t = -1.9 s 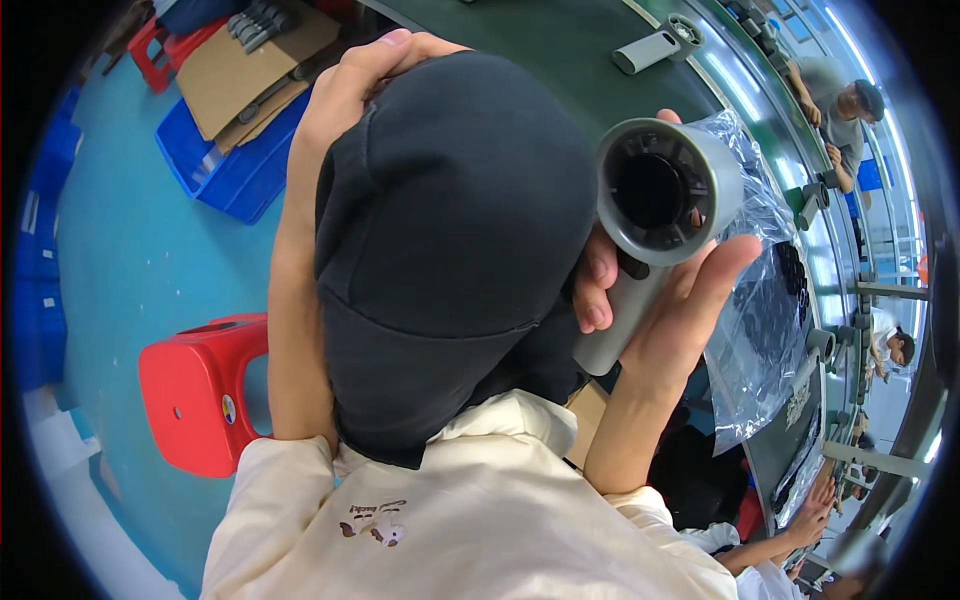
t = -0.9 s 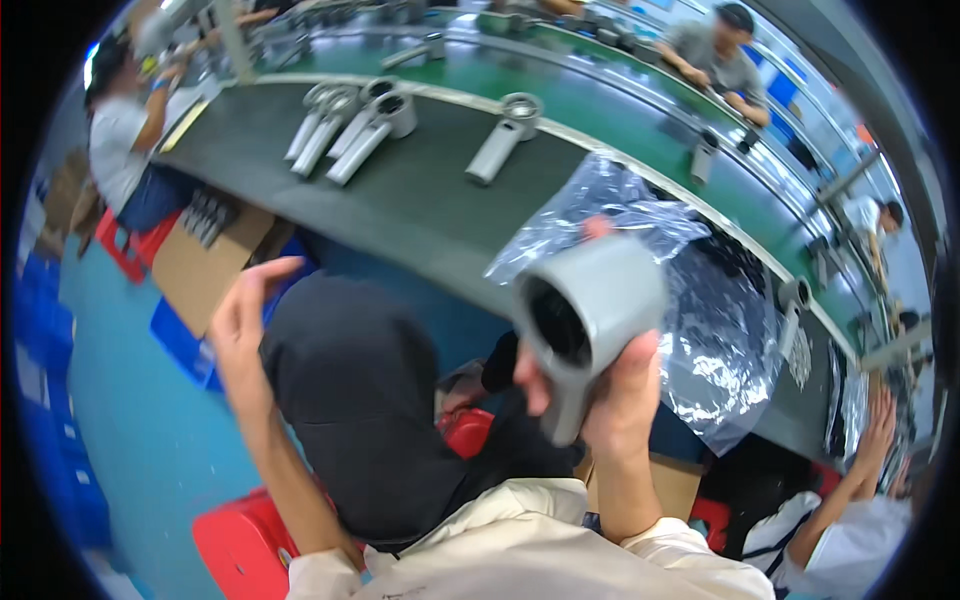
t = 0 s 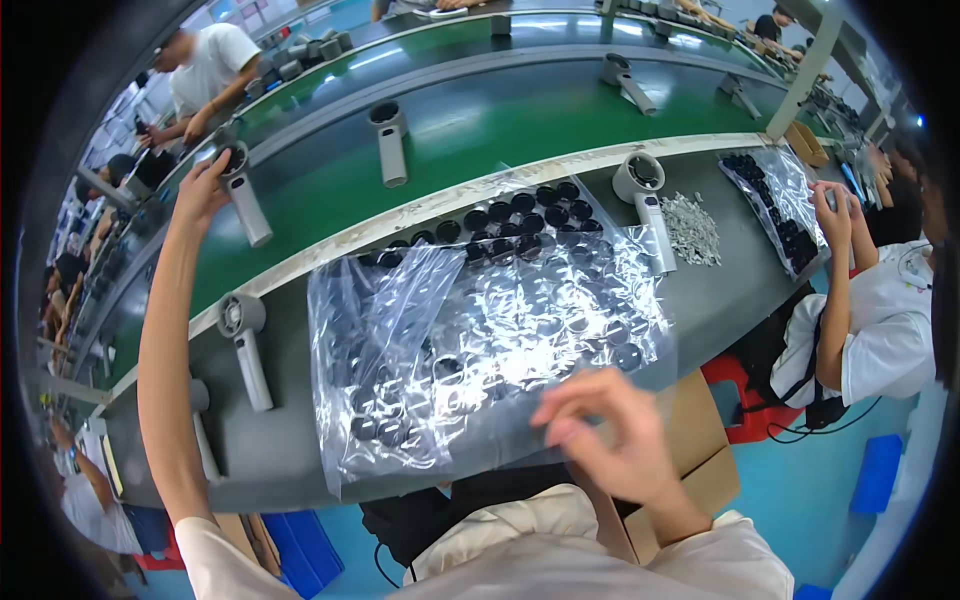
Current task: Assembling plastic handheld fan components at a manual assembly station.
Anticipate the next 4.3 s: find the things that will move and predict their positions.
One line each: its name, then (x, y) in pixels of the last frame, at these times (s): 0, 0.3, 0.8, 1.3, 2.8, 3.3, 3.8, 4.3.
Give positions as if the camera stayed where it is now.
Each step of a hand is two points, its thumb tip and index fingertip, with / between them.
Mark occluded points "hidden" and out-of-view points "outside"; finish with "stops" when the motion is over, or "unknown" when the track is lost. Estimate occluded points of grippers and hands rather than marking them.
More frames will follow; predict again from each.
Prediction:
grey handheld fan with black cap: (240, 183) (250, 198) (244, 210) stops
grey handheld fan housing: (624, 79) (624, 79) (582, 51) (427, 478) (487, 524) (500, 463) (497, 469) (477, 482)
small grey plastic clip: hidden hidden hidden hidden (695, 230) (597, 387) (507, 463) (474, 475)
left hand: (220, 156)/(223, 160) (232, 169)/(233, 180) (168, 280)/(160, 241) (335, 425)/(368, 380) (430, 433)/(463, 441) (447, 380)/(487, 378) (433, 392)/(476, 387) (402, 412)/(445, 407)
right hand: (559, 420)/(554, 395) (659, 123)/(670, 129) (582, 70)/(607, 78) (541, 481)/(555, 443) (697, 237)/(697, 228) (622, 364)/(619, 348) (531, 466)/(515, 455) (508, 474)/(477, 472)

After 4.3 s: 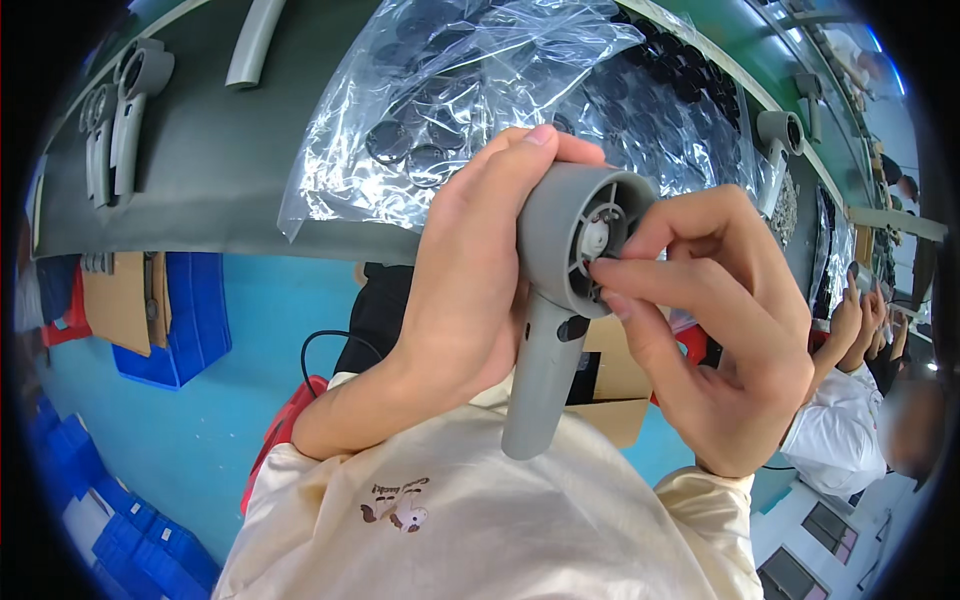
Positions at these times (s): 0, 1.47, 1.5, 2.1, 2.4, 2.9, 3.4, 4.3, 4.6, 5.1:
grey handheld fan housing: (570, 288) (576, 245) (577, 248) (612, 235) (661, 253) (728, 279) (690, 277) (612, 276) (616, 257) (604, 226)
small grey plastic clip: (591, 274) hidden hidden (596, 246) hidden hidden hidden hidden hidden hidden
round black cap: hidden (736, 76) (736, 76) (664, 205) (744, 239) (733, 257) (736, 256) (648, 250) (643, 246) (622, 202)
left hand: (527, 128)/(584, 162) (526, 129)/(566, 157) (530, 130)/(571, 159) (549, 101)/(602, 135) (575, 103)/(632, 141) (642, 94)/(669, 137) unknown
right hand: (630, 297)/(625, 270) (748, 70)/(742, 63) (752, 74)/(741, 64) (636, 236)/(665, 175) (722, 277)/(747, 197) (717, 320)/(757, 215) (704, 312)/(768, 213) (642, 302)/(672, 205) (628, 310)/(643, 214) (645, 267)/(675, 145)

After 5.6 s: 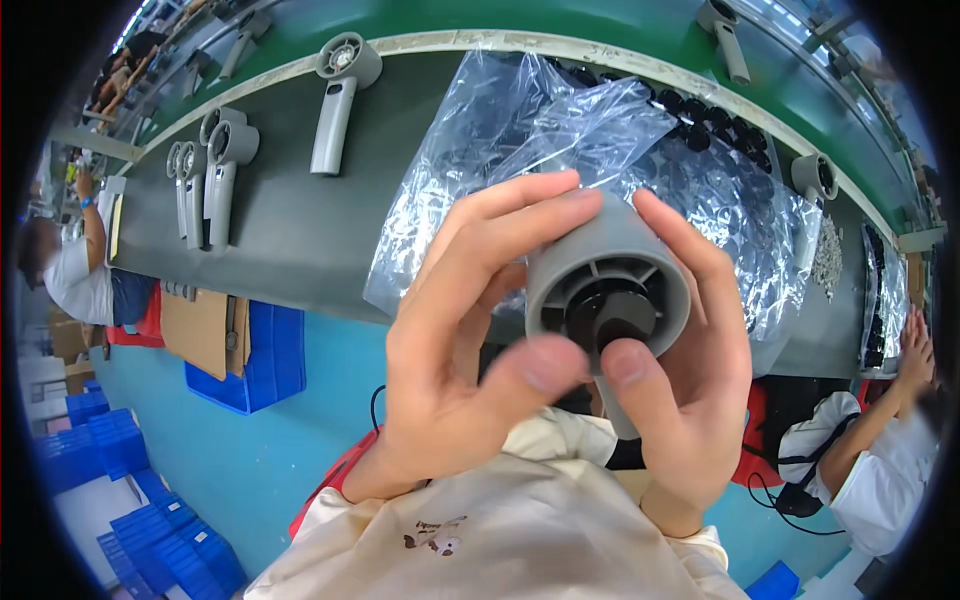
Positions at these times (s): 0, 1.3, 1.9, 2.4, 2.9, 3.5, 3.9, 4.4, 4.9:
grey handheld fan housing: (607, 300) (467, 475) (456, 426) (445, 345) (470, 374) (440, 381) (471, 294) (517, 332) (518, 305)
round black cap: (612, 315) hidden (443, 453) (454, 368) (489, 419) (514, 378) (532, 348) (518, 360) (505, 371)
left hand: (558, 308)/(563, 197) (475, 507)/(458, 469) (430, 453)/(438, 399) (395, 382)/(400, 279) (437, 485)/(418, 373) (485, 464)/(393, 262) (548, 400)/(465, 212) (501, 420)/(452, 268) (502, 373)/(447, 260)
right hand: (621, 340)/(644, 209) (463, 506)/(474, 443) (445, 458)/(473, 378) (423, 410)/(454, 274) (468, 452)/(561, 267) (501, 439)/(576, 335) (547, 378)/(593, 247) (514, 408)/(554, 259) (518, 386)/(538, 259)

